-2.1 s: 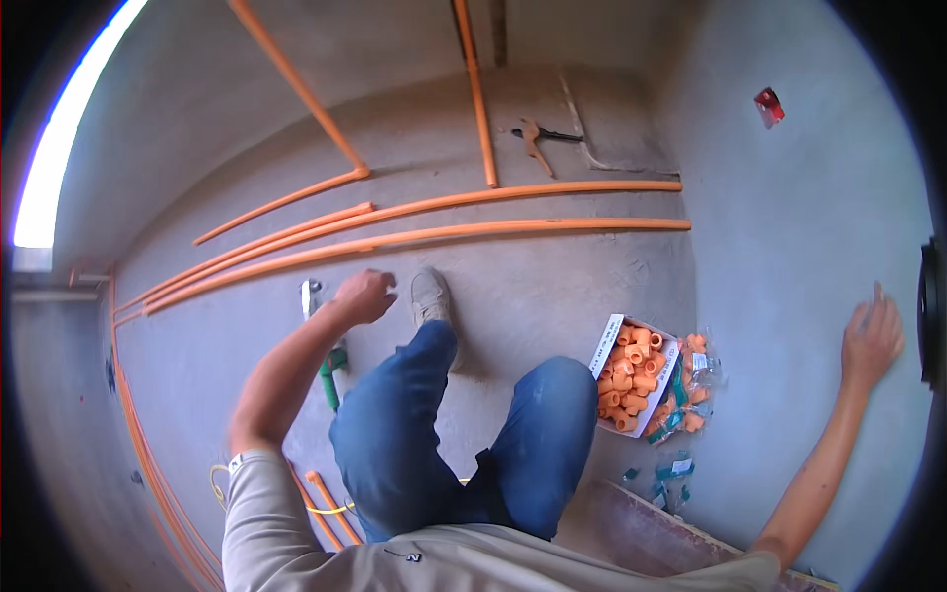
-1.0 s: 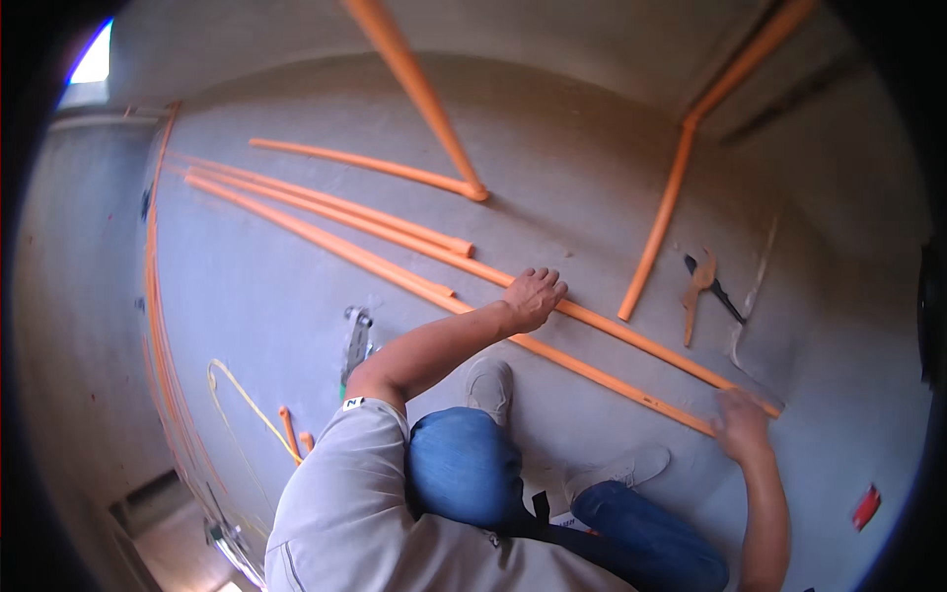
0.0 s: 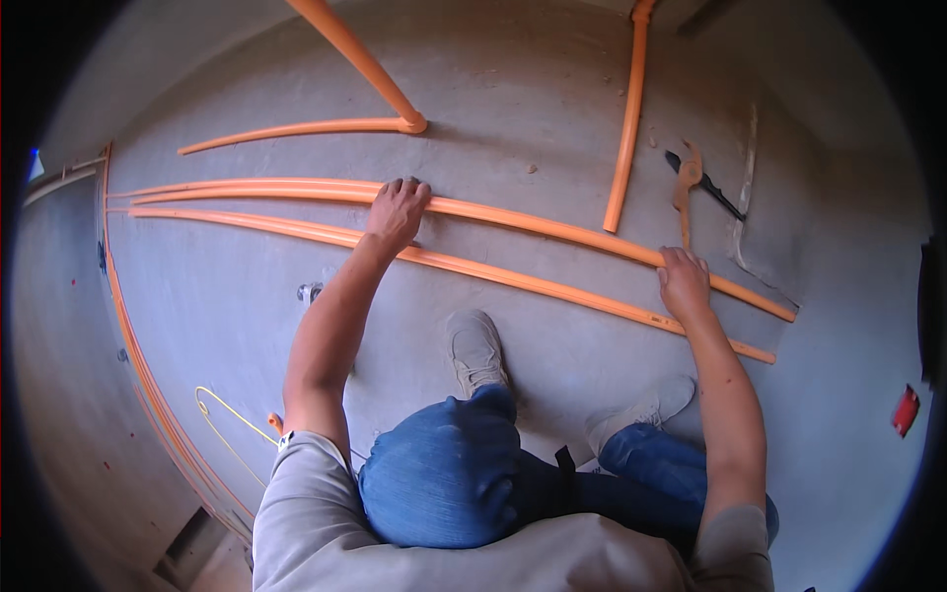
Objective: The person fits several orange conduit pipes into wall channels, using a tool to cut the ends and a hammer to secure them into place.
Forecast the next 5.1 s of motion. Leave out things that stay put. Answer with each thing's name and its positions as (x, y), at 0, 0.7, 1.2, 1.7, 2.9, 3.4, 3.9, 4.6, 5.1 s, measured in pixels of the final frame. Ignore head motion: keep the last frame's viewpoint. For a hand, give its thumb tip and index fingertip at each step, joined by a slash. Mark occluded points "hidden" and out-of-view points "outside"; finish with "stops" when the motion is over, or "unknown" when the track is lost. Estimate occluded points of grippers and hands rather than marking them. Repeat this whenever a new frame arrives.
long straight orange pipe: (451, 207) (479, 214) (504, 220) (530, 223) (458, 207) (489, 225) (492, 224) (455, 209) (455, 209)
orange and black pipe cutter: (691, 178) (691, 178) (691, 178) (691, 178) (704, 175) (754, 195) (764, 197) stops
left hand: (418, 199)/(420, 193) (404, 201)/(411, 196) (398, 200)/(408, 191) (528, 220)/(542, 207) (567, 230)/(570, 226) (587, 250)/(588, 231) (594, 248)/(591, 228) (389, 74)/(337, 72) (427, 27)/(422, 43)
right hand: (661, 267)/(661, 248) (649, 260)/(651, 253) (646, 254)/(643, 247) (644, 261)/(646, 248) (711, 215)/(714, 188) (742, 224)/(767, 208) (687, 214)/(704, 195) (667, 207)/(671, 194) (644, 146)/(647, 106)

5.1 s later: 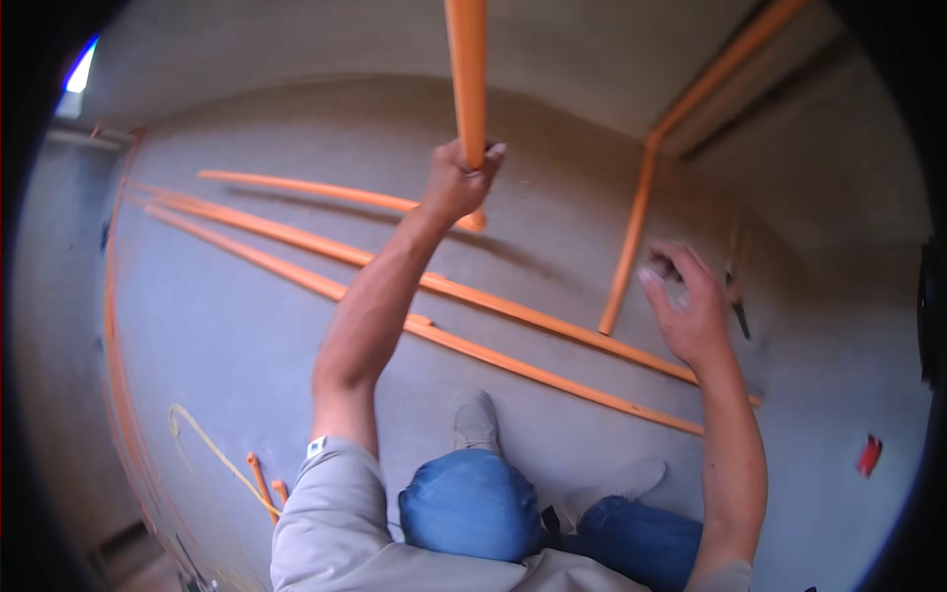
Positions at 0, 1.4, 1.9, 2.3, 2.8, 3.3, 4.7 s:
orange pipe with elbow joint: (473, 221) (820, 157) hidden (845, 118) (705, 181) (693, 176) (670, 157)
left hand: (503, 146)/(494, 157) (672, 324)/(648, 318) (793, 303)/(773, 294) (749, 360)/(729, 359) (641, 372)/(624, 376) (621, 386)/(612, 401) (628, 353)/(624, 376)

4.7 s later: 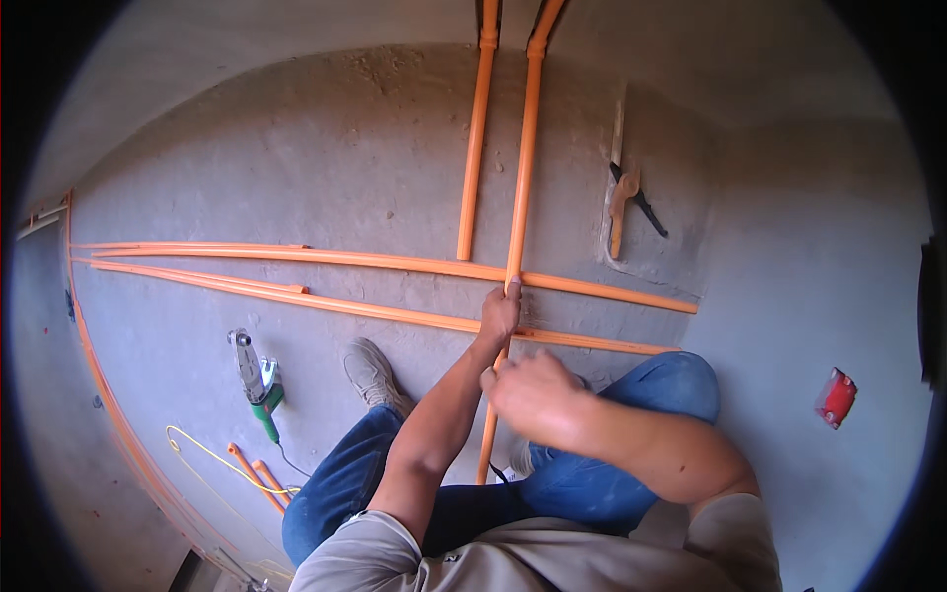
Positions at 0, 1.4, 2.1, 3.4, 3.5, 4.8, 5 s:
orange pipe with elbow joint: (537, 49) (515, 140) (510, 145) (508, 148) (508, 148) (536, 54) (534, 63)
orange and black pipe cutter: (627, 192) (627, 192) (627, 192) (627, 192) (627, 192) (579, 285) (565, 294)
right hand: (507, 398)/(505, 379) (516, 386)/(508, 374) (521, 388)/(509, 373) (523, 382)/(512, 371) (523, 381)/(513, 370) (601, 307)/(602, 289) (594, 319)/(590, 304)

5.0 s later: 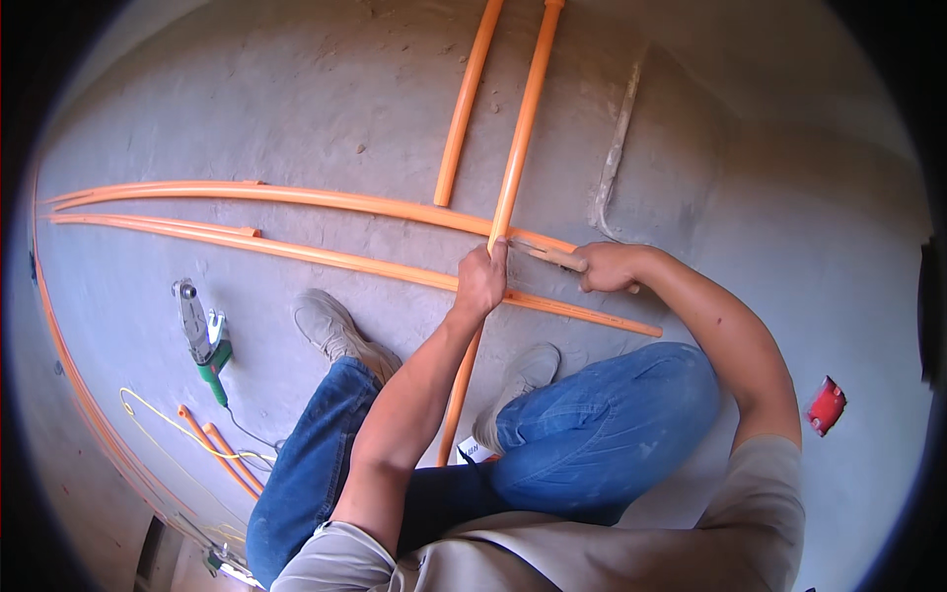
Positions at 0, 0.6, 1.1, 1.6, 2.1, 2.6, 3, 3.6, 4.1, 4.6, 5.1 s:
orange pipe with elbow joint: (552, 12) (554, 14) (555, 15) (551, 22) (557, 9) (558, 0) (559, 2) (559, 2) (562, 3) outside outside
orange and black pipe cutter: (553, 256) (538, 248) (536, 251) (537, 251) (542, 251) (539, 248) (534, 253) (666, 169) (653, 164) stops
short orange pipe offcut: hidden hidden hidden hidden hidden hidden (446, 368) (448, 402) (434, 381) stops
left hand: (501, 232)/(496, 260) (500, 237)/(496, 265) (496, 236)/(495, 266) (496, 236)/(495, 265) (500, 236)/(497, 263) (498, 235)/(495, 260) (500, 251)/(489, 269) (449, 357)/(431, 355) (448, 240)/(443, 220) (469, 233)/(472, 212) (489, 207)/(484, 202)
right hand: (584, 287)/(579, 270) (569, 275)/(546, 251) (562, 275)/(554, 255) (561, 275)/(553, 250) (564, 272)/(560, 259) (548, 263)/(559, 250) (549, 273)/(564, 265) (655, 186)/(682, 181) (499, 200)/(517, 210) (490, 185)/(500, 198) (500, 186)/(511, 193)

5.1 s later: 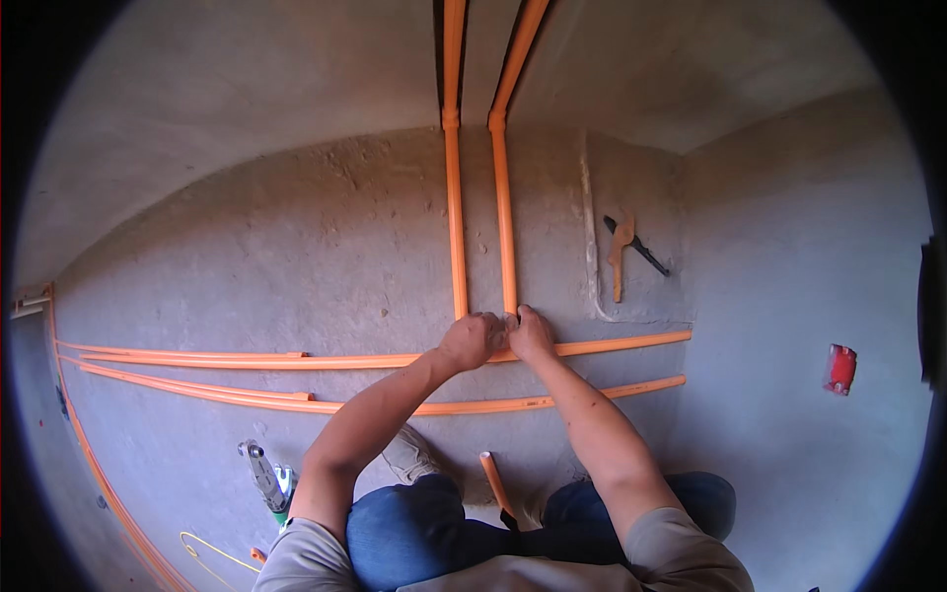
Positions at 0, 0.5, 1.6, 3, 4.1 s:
long straight orange pipe: (377, 361) (371, 362) (371, 359) (362, 358) (353, 361)
left hand: (504, 334)/(499, 329) (512, 300)/(497, 306) (440, 363)/(434, 346) (458, 359)/(454, 339) (444, 353)/(453, 339)
right hand: (508, 310)/(518, 312) (509, 302)/(514, 306) (528, 354)/(532, 340) stops

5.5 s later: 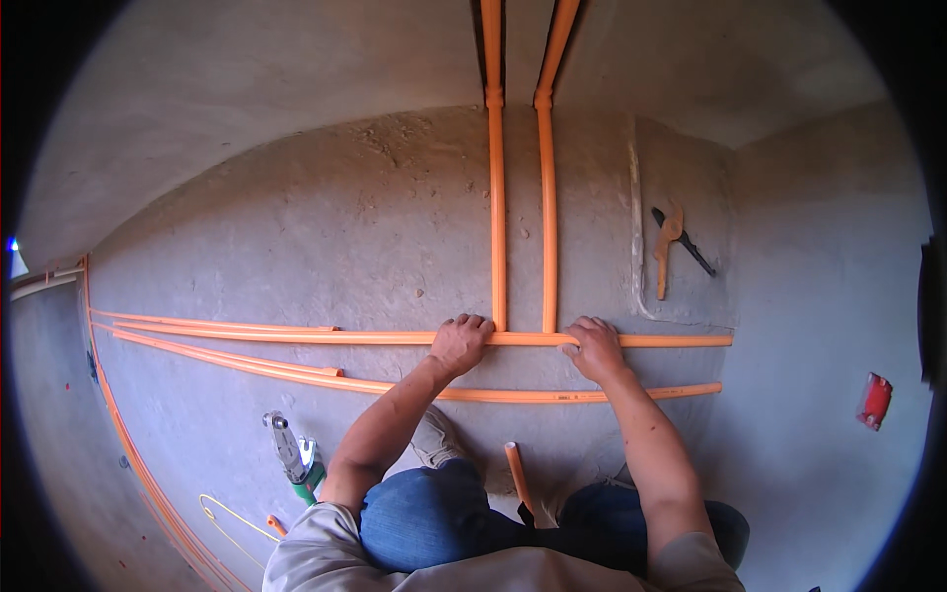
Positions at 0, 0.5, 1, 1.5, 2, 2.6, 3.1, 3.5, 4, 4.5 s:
left hand: (489, 343)/(487, 325) (501, 344)/(491, 325) (498, 324)/(484, 309) (512, 321)/(488, 317) stops
right hand: (563, 345)/(567, 332) (565, 345)/(570, 330) (548, 321)/(561, 317) (544, 314)/(561, 318) (538, 314)/(553, 321) (538, 313)/(554, 315) stops

